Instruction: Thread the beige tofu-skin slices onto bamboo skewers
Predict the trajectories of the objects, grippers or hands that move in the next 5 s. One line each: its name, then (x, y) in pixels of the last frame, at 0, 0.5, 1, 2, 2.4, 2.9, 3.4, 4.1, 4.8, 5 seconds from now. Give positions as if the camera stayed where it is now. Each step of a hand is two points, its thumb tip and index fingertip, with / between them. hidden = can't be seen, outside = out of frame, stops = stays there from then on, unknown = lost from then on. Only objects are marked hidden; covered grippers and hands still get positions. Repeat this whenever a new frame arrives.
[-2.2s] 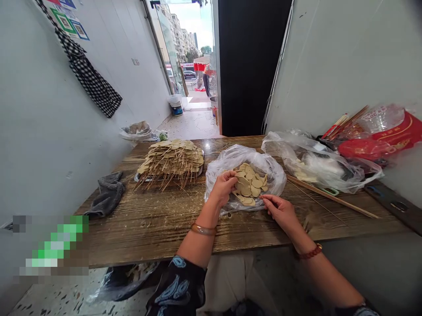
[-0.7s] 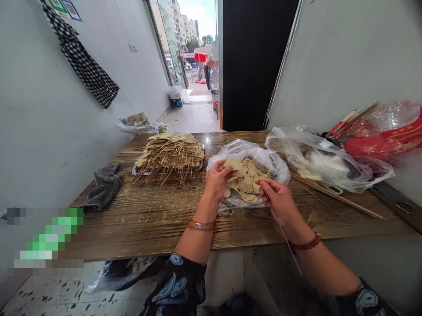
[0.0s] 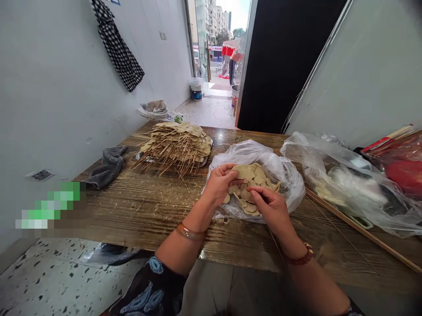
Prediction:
beige tofu-skin slice: (243, 172) (247, 174) (247, 174) (247, 176) (247, 176) (248, 175) (254, 176) (250, 175) (266, 174) (265, 173)
left hand: (242, 172)/(238, 168) (246, 174)/(239, 172) (248, 177)/(242, 176) (243, 173)/(238, 173) (244, 174)/(239, 175) (246, 176)/(241, 175) (253, 182)/(247, 180) (242, 170)/(239, 169) (231, 172)/(231, 172) (227, 177)/(223, 173)
right hand: (251, 192)/(246, 192) (250, 191)/(246, 190) (251, 191)/(247, 192) (250, 194)/(246, 194) (249, 194)/(246, 194) (249, 192)/(247, 193) (253, 189)/(251, 191) (248, 193)/(244, 194) (266, 183)/(262, 183) (265, 183)/(260, 184)

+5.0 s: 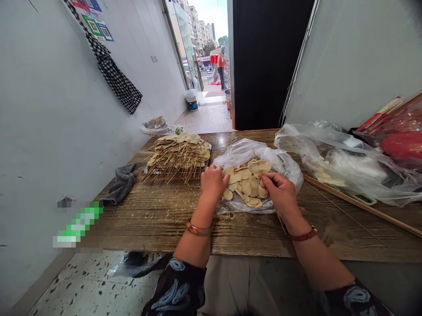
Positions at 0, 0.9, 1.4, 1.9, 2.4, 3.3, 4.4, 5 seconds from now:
bamboo skewer: (278, 217) (278, 216) (284, 225) (281, 222) (270, 229) (264, 231) stops
beige tofu-skin slice: (260, 167) (258, 188) (262, 194) (263, 193) (254, 198) stops
beige tofu-skin slice: (228, 173) (233, 169) (239, 172) (236, 170) (235, 167) (240, 172) (244, 173) (246, 174)
left hand: (228, 176)/(224, 174) (235, 168)/(233, 167) (239, 173)/(237, 171) (237, 173)/(232, 165) (236, 172)/(232, 171) (242, 172)/(240, 171) (247, 178)/(244, 176) (245, 174)/(244, 173)
right hand: (261, 176)/(259, 178) (260, 196)/(258, 198) (266, 205)/(264, 205) (267, 205)/(265, 205) (258, 209)/(255, 208) stops

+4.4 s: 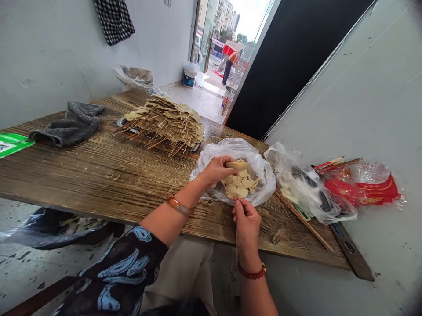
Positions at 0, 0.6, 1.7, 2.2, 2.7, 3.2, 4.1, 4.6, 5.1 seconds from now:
bamboo skewer: (237, 219) (236, 219) (236, 220) (237, 217) (238, 217) (242, 220) (237, 217) (240, 218) (249, 222)
beige tofu-skin slice: (237, 191) (237, 191) (237, 192) (237, 191) (239, 191) (245, 191) (237, 187) (245, 192) (252, 195)
beige tofu-skin slice: (237, 166) (239, 168) (239, 170) (240, 171) (241, 173) (247, 180) (243, 171) (248, 181) (253, 184)
left hand: (239, 172)/(237, 169) (240, 168)/(237, 166) (239, 169)/(235, 169) (240, 172)/(238, 170) (240, 175)/(239, 172) (246, 173)/(244, 173) (247, 173)/(247, 172) (253, 185)/(251, 183) (230, 157)/(230, 160)
right hand: (236, 200)/(232, 200) (237, 202)/(233, 199) (236, 203)/(234, 199) (238, 202)/(235, 199) (239, 201)/(235, 200) (244, 200)/(241, 200) (239, 200)/(235, 197) (242, 200)/(239, 198) (251, 206)/(248, 203)

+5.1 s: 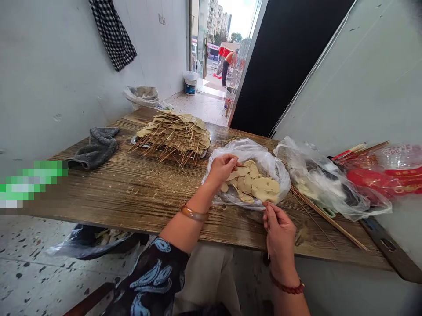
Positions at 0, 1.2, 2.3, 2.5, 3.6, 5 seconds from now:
bamboo skewer: (267, 224) (259, 227) (257, 225) stops
beige tofu-skin slice: (266, 196) (253, 202) stops
beige tofu-skin slice: (266, 184) (251, 190) stops
beige tofu-skin slice: (239, 172) (242, 166) (243, 164) (243, 164) (246, 167) (249, 170)
left hand: (238, 159)/(239, 162) (243, 167)/(241, 163) (242, 167)/(242, 164) (242, 168)/(242, 167) (245, 167)/(242, 164) (243, 174)/(246, 167)
right hand: (267, 207)/(263, 204) (257, 213)/(251, 210) stops

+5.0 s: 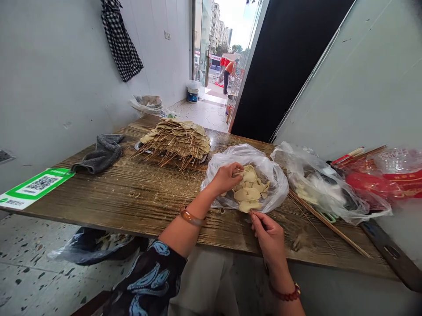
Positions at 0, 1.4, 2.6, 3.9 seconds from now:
left hand: (241, 178)/(244, 172) (245, 175)/(244, 175) (245, 179)/(245, 178) (250, 176)/(247, 173)

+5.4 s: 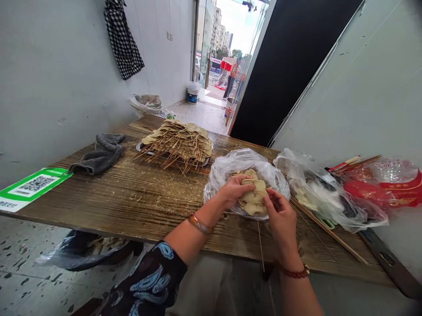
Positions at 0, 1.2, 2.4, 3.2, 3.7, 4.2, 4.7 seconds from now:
bamboo skewer: (258, 225) (255, 225) (254, 223) (270, 233) (270, 232) stops
beige tofu-skin slice: (255, 207) (253, 202) (250, 202) (268, 213) (270, 212) stops
beige tofu-skin slice: (254, 197) (253, 190) (253, 191) (267, 202) (271, 201) stops
beige tofu-skin slice: (255, 185) (252, 178) (250, 178) (267, 191) (271, 190) (273, 189) (274, 190)
left hand: (259, 187)/(256, 183) (252, 177)/(255, 179) (254, 178)/(254, 179) (243, 165)/(242, 167) (235, 175)/(235, 176) (232, 182)/(231, 182) (241, 183)/(243, 181)
right hand: (266, 198)/(266, 192) (253, 219)/(248, 215) (251, 206)/(247, 208) (270, 219)/(264, 218) (272, 219)/(264, 217) stops

